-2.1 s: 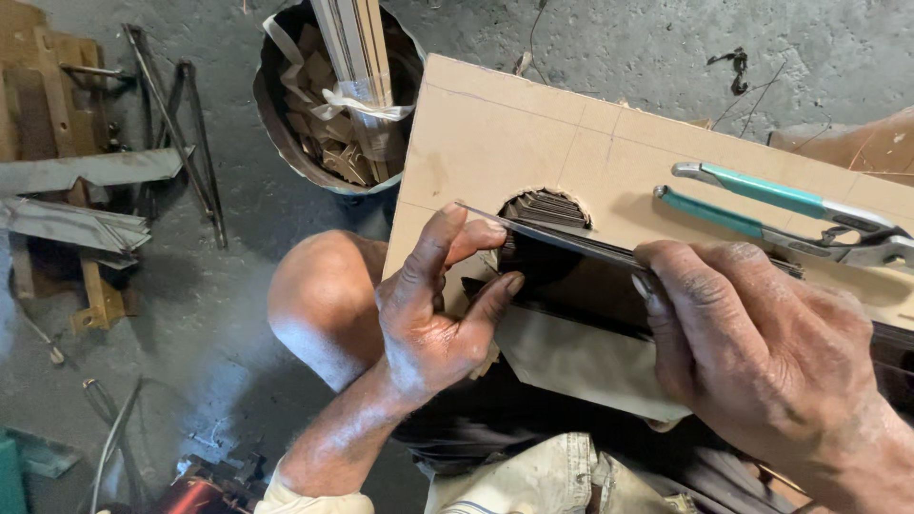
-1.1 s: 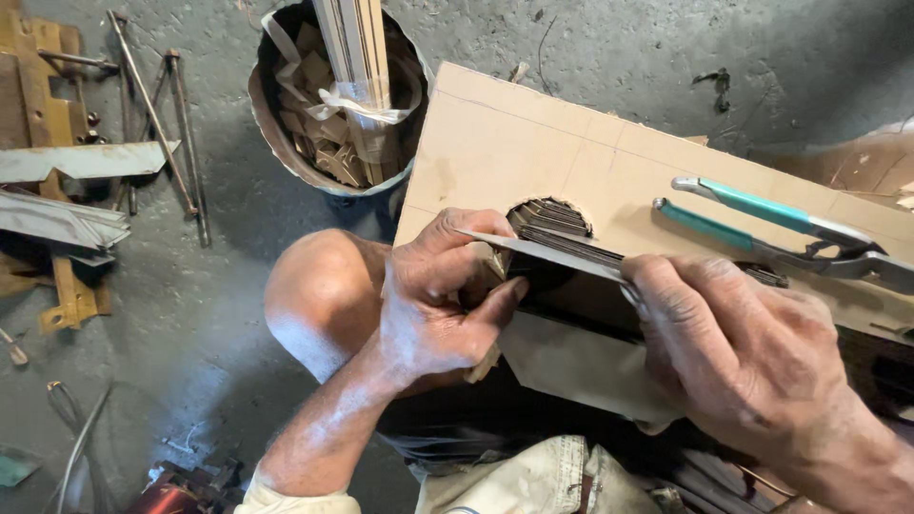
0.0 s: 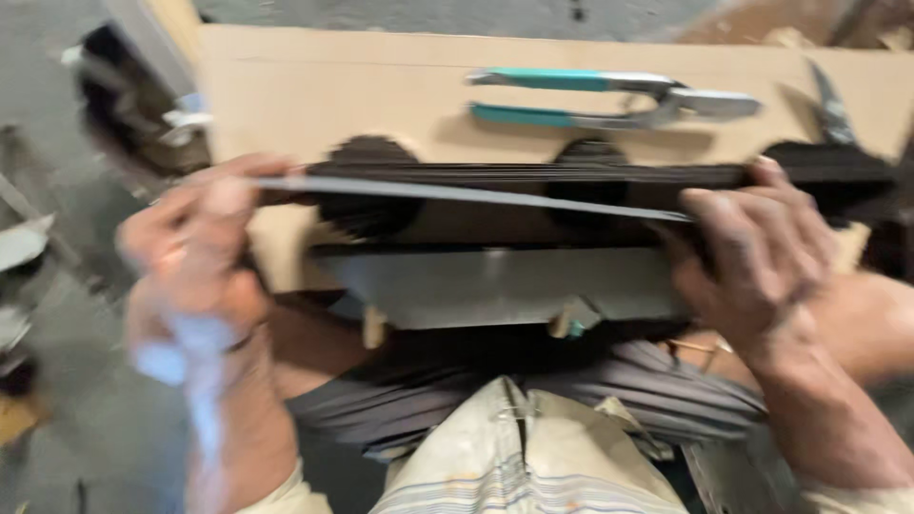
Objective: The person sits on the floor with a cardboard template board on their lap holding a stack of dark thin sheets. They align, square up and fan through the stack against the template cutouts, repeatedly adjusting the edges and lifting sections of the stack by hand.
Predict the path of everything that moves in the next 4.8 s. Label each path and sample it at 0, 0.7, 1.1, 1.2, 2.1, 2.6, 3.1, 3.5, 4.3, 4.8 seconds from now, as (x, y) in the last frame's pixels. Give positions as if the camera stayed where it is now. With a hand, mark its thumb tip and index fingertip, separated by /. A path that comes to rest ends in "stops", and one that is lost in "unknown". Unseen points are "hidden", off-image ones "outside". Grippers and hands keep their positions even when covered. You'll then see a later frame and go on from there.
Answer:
thin grey metal sheet: (493, 200) (568, 206) (577, 205) (575, 205) (580, 194) (596, 189) (607, 178) (601, 176) hidden hidden
thin grey metal sheet: (550, 281) (550, 281) (550, 281) (550, 281) (550, 281) (550, 281) (550, 281) (550, 281) (552, 250) (575, 260)
left hand: (230, 196)/(241, 183) (273, 208)/(251, 197) (277, 214)/(257, 195) (280, 212)/(259, 194) (295, 197)/(262, 166) (345, 186)/(280, 138) (369, 183)/(389, 157) (445, 211)/(420, 179) (542, 314)/(559, 239) (562, 332)/(574, 257)
right hand: (680, 220)/(687, 187) (713, 223)/(723, 193) (698, 221)/(708, 196) (701, 220)/(709, 196) (698, 207)/(699, 176) (729, 226)/(719, 195) (753, 194)/(749, 178) (750, 211)/(751, 190) (610, 305)/(617, 267) (679, 353)/(717, 288)

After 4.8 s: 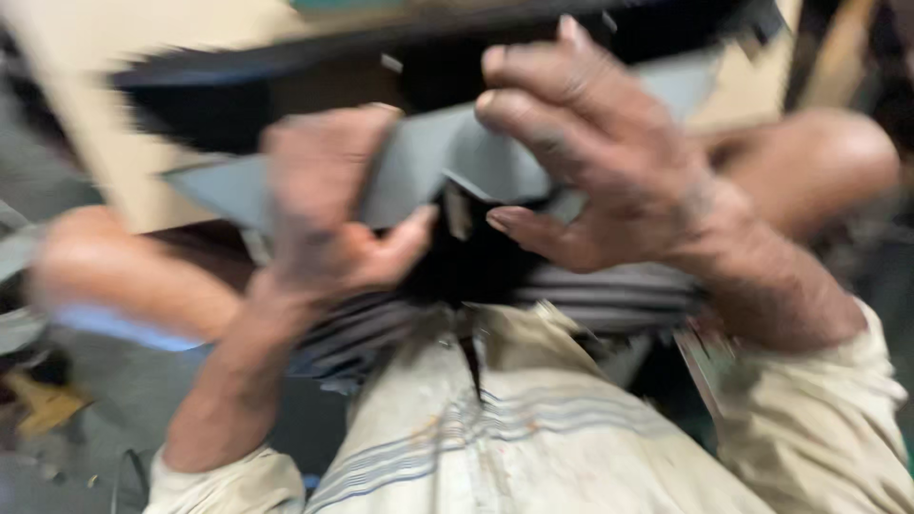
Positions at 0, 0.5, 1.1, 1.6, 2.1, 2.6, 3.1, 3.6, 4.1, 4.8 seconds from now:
thin grey metal sheet: (454, 146) (436, 130) (414, 125) (410, 127) (402, 143) (378, 152) (377, 90) outside (479, 3) (503, 2)
left hand: (422, 209)/(386, 117) (358, 213)/(292, 124) (333, 206)/(263, 107) (351, 209)/(281, 115) (366, 200)/(303, 114) (344, 178)/(326, 149) (506, 113)/(561, 37) outside outside outside
right hand: (529, 204)/(528, 116) (642, 249)/(633, 233) (620, 268)/(618, 213) (603, 242)/(593, 234) (620, 237)/(631, 213) (682, 123)/(699, 88) (677, 98)/(704, 65) (691, 66)/(743, 9) (697, 59)/(742, 11) (712, 40)/(738, 5)

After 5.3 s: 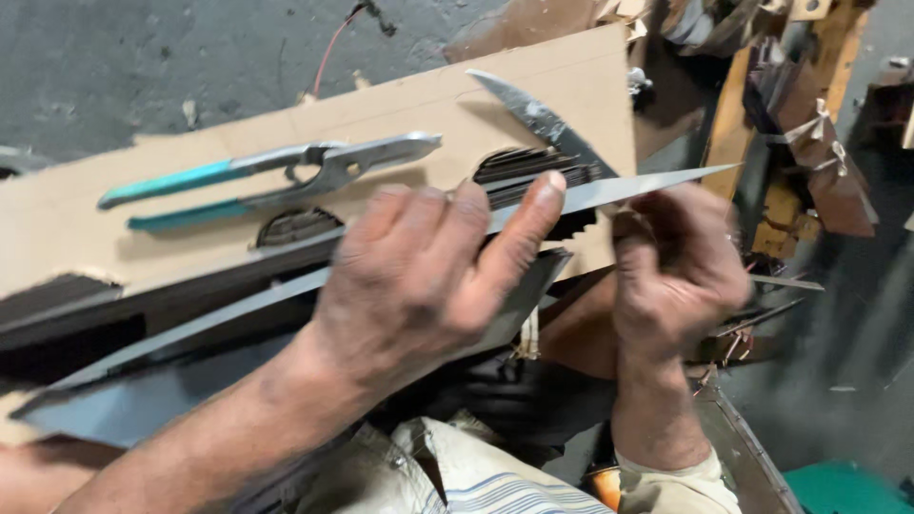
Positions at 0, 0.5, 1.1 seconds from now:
left hand: (483, 237)/(535, 180) (208, 295)/(213, 278) (193, 285)/(191, 251)
right hand: (629, 210)/(647, 195) (618, 201)/(617, 186) (619, 214)/(611, 208)

